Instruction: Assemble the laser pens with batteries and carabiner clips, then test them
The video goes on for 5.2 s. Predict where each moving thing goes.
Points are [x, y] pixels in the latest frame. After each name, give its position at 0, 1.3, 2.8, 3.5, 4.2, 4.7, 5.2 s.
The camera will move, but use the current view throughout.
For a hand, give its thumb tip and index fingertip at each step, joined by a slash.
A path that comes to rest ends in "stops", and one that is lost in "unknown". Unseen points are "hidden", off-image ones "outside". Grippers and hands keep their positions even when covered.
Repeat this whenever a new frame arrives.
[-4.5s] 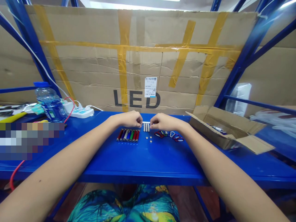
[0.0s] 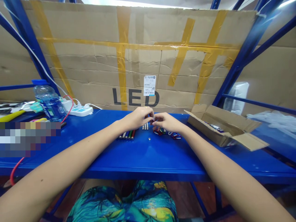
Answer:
red laser pen: [153, 120] [155, 119] [142, 122] [151, 113] stops
silver button battery: [149, 139] [151, 126] hidden hidden hidden hidden hidden
left hand: [153, 117]/[153, 118] [149, 130]/[149, 130] [140, 101]/[141, 100] [148, 115]/[150, 115] [148, 114]/[147, 116] [149, 116]/[150, 118] [150, 113]/[151, 115]
right hand: [152, 124]/[151, 124] [156, 123]/[153, 123] [143, 124]/[141, 126] [152, 115]/[153, 117] [153, 116]/[150, 117] [153, 115]/[153, 119] [151, 115]/[155, 119]

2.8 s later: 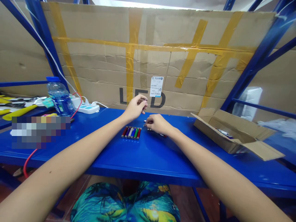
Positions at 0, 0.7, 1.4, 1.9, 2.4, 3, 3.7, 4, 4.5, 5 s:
red laser pen: [147, 123] [157, 114] [156, 115] [157, 116] [157, 115] [158, 116] [157, 117] [154, 114] stops
red carabiner clip: [162, 134] [162, 134] [162, 134] [162, 134] [162, 134] [162, 134] [162, 134] [162, 134] [160, 132] [160, 121]
left hand: [147, 101]/[147, 101] [154, 116]/[156, 116] [154, 115]/[153, 117] [155, 117]/[156, 119] [156, 114]/[157, 116] [157, 117]/[157, 120] [157, 119]/[155, 121] [155, 114]/[153, 116] [153, 118]/[152, 119] [156, 118]/[153, 119]
right hand: [148, 124]/[146, 127] [158, 116]/[159, 118] [158, 117]/[155, 118] [159, 116]/[159, 121] [158, 116]/[161, 120] [158, 117]/[162, 120] [158, 118]/[162, 121] [158, 124]/[161, 124] [161, 139]/[161, 140] [159, 120]/[160, 121]

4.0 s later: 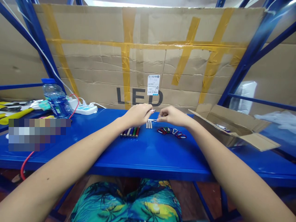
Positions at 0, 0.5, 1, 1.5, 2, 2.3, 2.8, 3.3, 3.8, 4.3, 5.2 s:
red carabiner clip: [160, 131] [159, 129] [158, 118] [160, 117] [164, 120] [164, 119] [163, 114] [160, 118] hidden hidden hidden
left hand: [153, 112]/[151, 114] [152, 115]/[150, 116] [154, 115]/[151, 117] [154, 111]/[150, 114] [154, 114]/[154, 110] [154, 114]/[155, 113] [149, 109]/[150, 109] [156, 115]/[157, 112] [134, 89]/[149, 99] [137, 91]/[151, 101] [140, 93]/[152, 104]
right hand: [157, 121]/[160, 121] [160, 136]/[160, 137] [157, 117]/[158, 118] [158, 111]/[159, 112] [159, 114]/[161, 113] [160, 113]/[162, 114] [160, 107]/[162, 109] [156, 115]/[157, 119] [160, 108]/[162, 116] stops

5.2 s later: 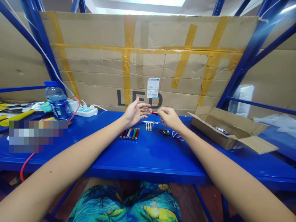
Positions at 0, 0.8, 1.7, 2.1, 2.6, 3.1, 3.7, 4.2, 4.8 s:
red laser pen: [155, 113] [155, 113] [155, 114] [155, 114] [155, 114] [155, 114] [152, 111] [149, 115] [148, 119]
red carabiner clip: hidden hidden hidden hidden hidden hidden [159, 114] [157, 116] [156, 120]
left hand: [140, 96]/[151, 107] [139, 96]/[151, 106] [140, 96]/[151, 106] [140, 96]/[151, 107] [139, 96]/[152, 107] [140, 96]/[152, 107] [149, 111]/[150, 110] [145, 115]/[147, 115] [144, 118]/[146, 118]
right hand: [158, 111]/[161, 117] [158, 111]/[161, 118] [157, 112]/[161, 118] [158, 112]/[162, 118] [158, 113]/[162, 119] [157, 112]/[162, 118] [157, 113]/[155, 112] [159, 115]/[154, 115] [158, 118]/[154, 118]

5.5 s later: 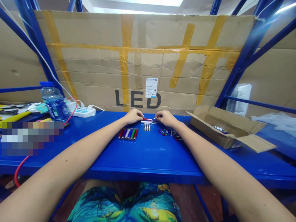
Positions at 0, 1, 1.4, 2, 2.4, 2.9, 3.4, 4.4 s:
dark red laser pen: [136, 134] [136, 134] [136, 134] [136, 134] [136, 135] [137, 133] [154, 120] [160, 116]
left hand: [143, 119]/[145, 119] [144, 120]/[146, 120] [145, 122]/[146, 120] [136, 127]/[137, 128] [137, 129]/[137, 130] [138, 128]/[138, 128] [141, 124]/[142, 125] [145, 127]/[145, 128]
right hand: [158, 118]/[155, 119] [159, 121]/[155, 121] [159, 121]/[154, 121] [155, 120]/[151, 122] [141, 134]/[135, 137] [138, 137]/[142, 137] [154, 125]/[155, 124] [161, 121]/[161, 119]

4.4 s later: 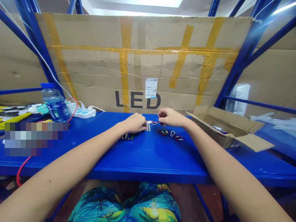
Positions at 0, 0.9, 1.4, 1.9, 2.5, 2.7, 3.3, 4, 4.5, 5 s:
dark red laser pen: [160, 116] [160, 117] [158, 116] [155, 117] stops
silver button battery: hidden [148, 135] [147, 136] [151, 118] [152, 116] [153, 117] hidden hidden hidden hidden
silver button battery: hidden [149, 138] [149, 138] [149, 138] [149, 138] [149, 138] [151, 137] [153, 137] [153, 117] hidden
left hand: [145, 128]/[145, 129] [147, 133]/[149, 135] [144, 137]/[147, 138] [148, 121]/[149, 123] [151, 116]/[154, 117] [150, 117]/[153, 118] [150, 140]/[150, 141] [152, 141]/[152, 142] [153, 119]/[155, 120] [152, 115]/[155, 117]
right hand: [161, 121]/[161, 119] [161, 122]/[161, 121] [160, 122]/[159, 119] [157, 121]/[156, 123] [152, 121]/[154, 123] [155, 122]/[152, 122] [156, 122]/[152, 123] [157, 123]/[153, 124] [156, 123]/[155, 124] [153, 123]/[153, 123]

